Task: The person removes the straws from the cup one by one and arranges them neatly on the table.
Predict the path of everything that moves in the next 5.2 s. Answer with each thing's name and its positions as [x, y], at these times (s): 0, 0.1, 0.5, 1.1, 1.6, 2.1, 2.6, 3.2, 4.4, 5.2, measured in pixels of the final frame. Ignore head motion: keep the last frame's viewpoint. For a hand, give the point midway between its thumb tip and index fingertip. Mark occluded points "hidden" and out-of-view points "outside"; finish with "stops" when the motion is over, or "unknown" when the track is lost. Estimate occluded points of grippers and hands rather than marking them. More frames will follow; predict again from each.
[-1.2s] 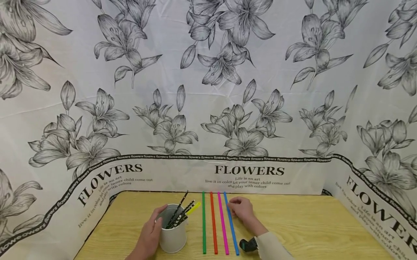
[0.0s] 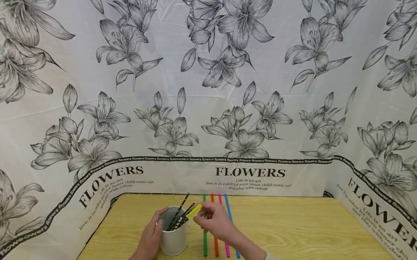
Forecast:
yellow straw: [188, 216] [188, 216] [188, 216] [211, 210] [251, 213] [261, 213] [264, 213] [248, 215] [241, 224] [240, 224]
right hand: [200, 212] [199, 212] [197, 212] [225, 205] [264, 190] [276, 176] [264, 181] [249, 190] [241, 202] [240, 204]

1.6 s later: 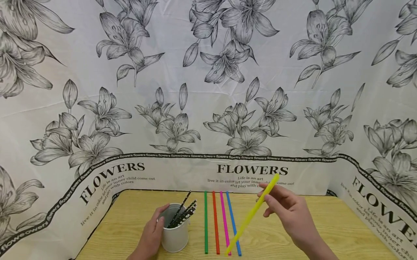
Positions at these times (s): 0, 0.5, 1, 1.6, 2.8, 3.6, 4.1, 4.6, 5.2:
yellow straw: [253, 214] [264, 213] [266, 212] [250, 214] [243, 222] stops
right hand: [267, 190] [279, 174] [266, 180] [251, 189] [242, 200] stops

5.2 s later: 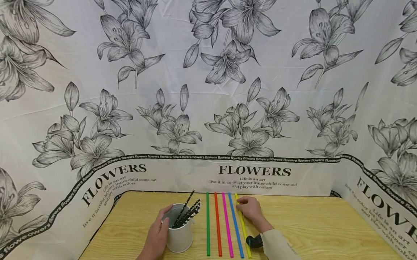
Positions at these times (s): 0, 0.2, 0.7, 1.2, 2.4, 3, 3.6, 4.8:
black patterned straw: hidden hidden hidden [185, 214] [187, 217] [216, 215] [265, 211] [261, 210]
right hand: [244, 203] [243, 202] [237, 196] [211, 203] [200, 216] [233, 210] [271, 188] [262, 189]

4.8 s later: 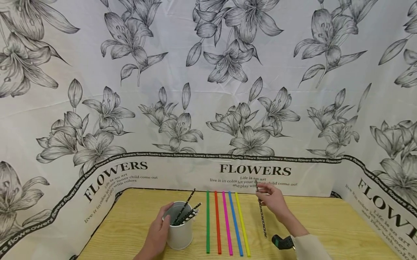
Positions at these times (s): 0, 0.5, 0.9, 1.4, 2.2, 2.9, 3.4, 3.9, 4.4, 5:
black patterned straw: [261, 209] [253, 213] [251, 215] [250, 215] stops
right hand: [262, 188] [255, 195] [252, 198] [251, 200] stops

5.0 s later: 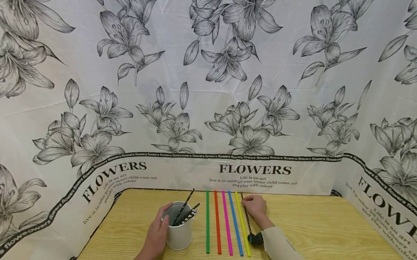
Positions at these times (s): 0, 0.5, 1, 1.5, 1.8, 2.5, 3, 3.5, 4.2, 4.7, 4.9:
black patterned straw: [187, 214] [187, 214] [187, 214] [187, 214] [187, 214] [187, 215] [187, 217] [190, 215] [248, 202] [278, 209] [278, 208]
right hand: [249, 200] [249, 200] [248, 199] [245, 193] [223, 194] [202, 208] [195, 214] [198, 211] [259, 185] [285, 187] [282, 187]

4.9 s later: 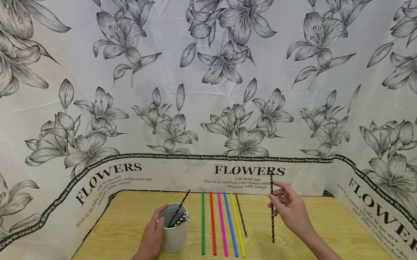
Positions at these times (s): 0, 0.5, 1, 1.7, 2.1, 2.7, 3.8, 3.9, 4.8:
black patterned straw: [272, 207] [271, 210] [258, 210] [249, 214] stops
right hand: [276, 187] [272, 197] [260, 199] [252, 203] [250, 205] stops

